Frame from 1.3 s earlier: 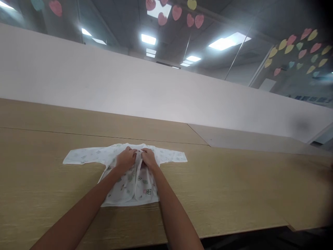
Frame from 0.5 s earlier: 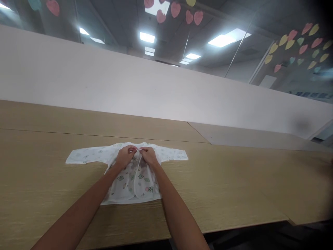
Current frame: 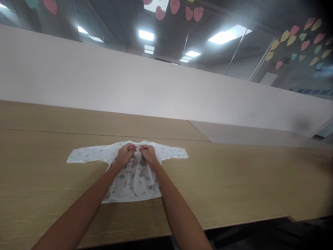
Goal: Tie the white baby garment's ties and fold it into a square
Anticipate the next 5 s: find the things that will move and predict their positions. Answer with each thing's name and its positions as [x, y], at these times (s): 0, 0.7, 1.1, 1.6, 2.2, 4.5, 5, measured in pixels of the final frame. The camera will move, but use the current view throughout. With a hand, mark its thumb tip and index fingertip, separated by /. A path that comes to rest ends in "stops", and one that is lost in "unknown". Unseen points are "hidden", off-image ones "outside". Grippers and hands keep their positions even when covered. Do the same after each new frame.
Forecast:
left hand: [136, 148]/[136, 148] [135, 149]/[136, 147] [135, 149]/[136, 147] [136, 148]/[137, 147] [135, 148]/[136, 147] [136, 158]/[137, 158] [135, 158]/[136, 158]

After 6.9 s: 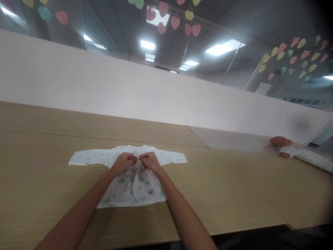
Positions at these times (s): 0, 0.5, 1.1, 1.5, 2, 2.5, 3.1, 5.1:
white patterned baby garment: [135, 174] [135, 175] [134, 174] [134, 176] [136, 177] [135, 177] [135, 178] [134, 167]
left hand: [138, 159]/[138, 160] [139, 157]/[137, 155] [130, 162]/[134, 161] [134, 172]/[140, 175] [135, 174]/[138, 174] [135, 173]/[139, 169] [136, 174]/[137, 171] [58, 156]/[62, 157]
right hand: [140, 158]/[138, 160] [140, 161]/[137, 160] [144, 161]/[140, 161] [137, 176]/[144, 177] [142, 174]/[141, 176] [140, 175]/[140, 178] [139, 176]/[140, 177] [192, 165]/[191, 168]

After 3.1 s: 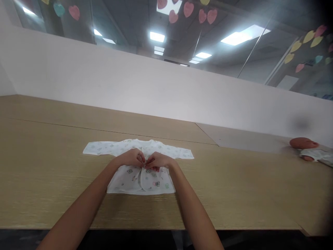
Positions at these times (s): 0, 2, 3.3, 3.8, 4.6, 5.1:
white patterned baby garment: [142, 169] [141, 160] [141, 159] [143, 153] [145, 166] [143, 158]
left hand: [143, 167]/[144, 164] [75, 145]/[78, 146] [128, 144]/[132, 145] [149, 166]/[154, 163] [115, 177]/[123, 175] [127, 142]/[130, 144]
right hand: [146, 169]/[147, 169] [199, 161]/[197, 165] [153, 144]/[150, 148] [164, 142]/[161, 143] [176, 181]/[168, 183] [169, 149]/[166, 148]

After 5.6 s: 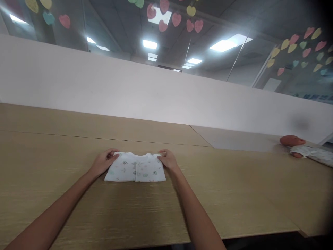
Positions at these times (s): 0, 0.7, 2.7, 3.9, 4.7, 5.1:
white patterned baby garment: [136, 167] [137, 167] [137, 183] stops
left hand: [118, 154]/[119, 152] [118, 155]/[120, 155] [90, 152]/[89, 150] [140, 158]/[141, 160] [141, 159]/[142, 159] [140, 168]/[142, 161]
right hand: [159, 157]/[159, 152] [161, 159]/[157, 156] [175, 152]/[174, 151] [146, 159]/[143, 157] [145, 163]/[144, 161] [144, 169]/[143, 165]

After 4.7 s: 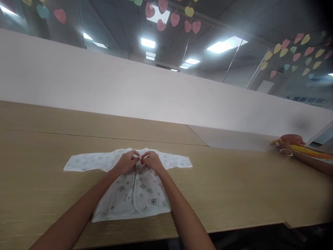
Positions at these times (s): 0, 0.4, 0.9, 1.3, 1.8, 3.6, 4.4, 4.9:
left hand: [139, 157]/[139, 157] [137, 166]/[139, 159] [140, 162]/[140, 157] [138, 179]/[139, 169] [135, 182]/[138, 170] [136, 156]/[138, 155] stops
right hand: [143, 161]/[141, 159] [141, 167]/[141, 163] [141, 165]/[140, 161] [139, 181]/[142, 181] [138, 184]/[142, 184] [141, 155]/[140, 159] [138, 158]/[138, 158] [141, 158]/[140, 158]

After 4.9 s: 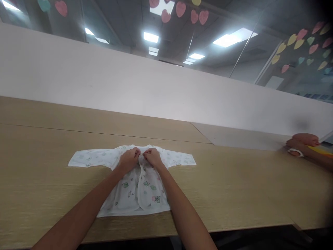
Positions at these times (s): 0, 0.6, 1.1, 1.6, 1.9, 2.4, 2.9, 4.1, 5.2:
left hand: [138, 153]/[140, 153] [141, 162]/[142, 158] [143, 162]/[142, 158] [143, 161]/[142, 157] [144, 161]/[143, 156] [138, 166]/[138, 165] [140, 179]/[143, 178] [140, 179]/[139, 169] [140, 177]/[142, 169]
right hand: [145, 155]/[143, 155] [146, 163]/[148, 165] [147, 163]/[145, 165] [146, 162]/[145, 164] [144, 164]/[144, 165] [144, 165]/[147, 167] [145, 180]/[148, 179] [145, 176]/[147, 177] [142, 180]/[143, 178]

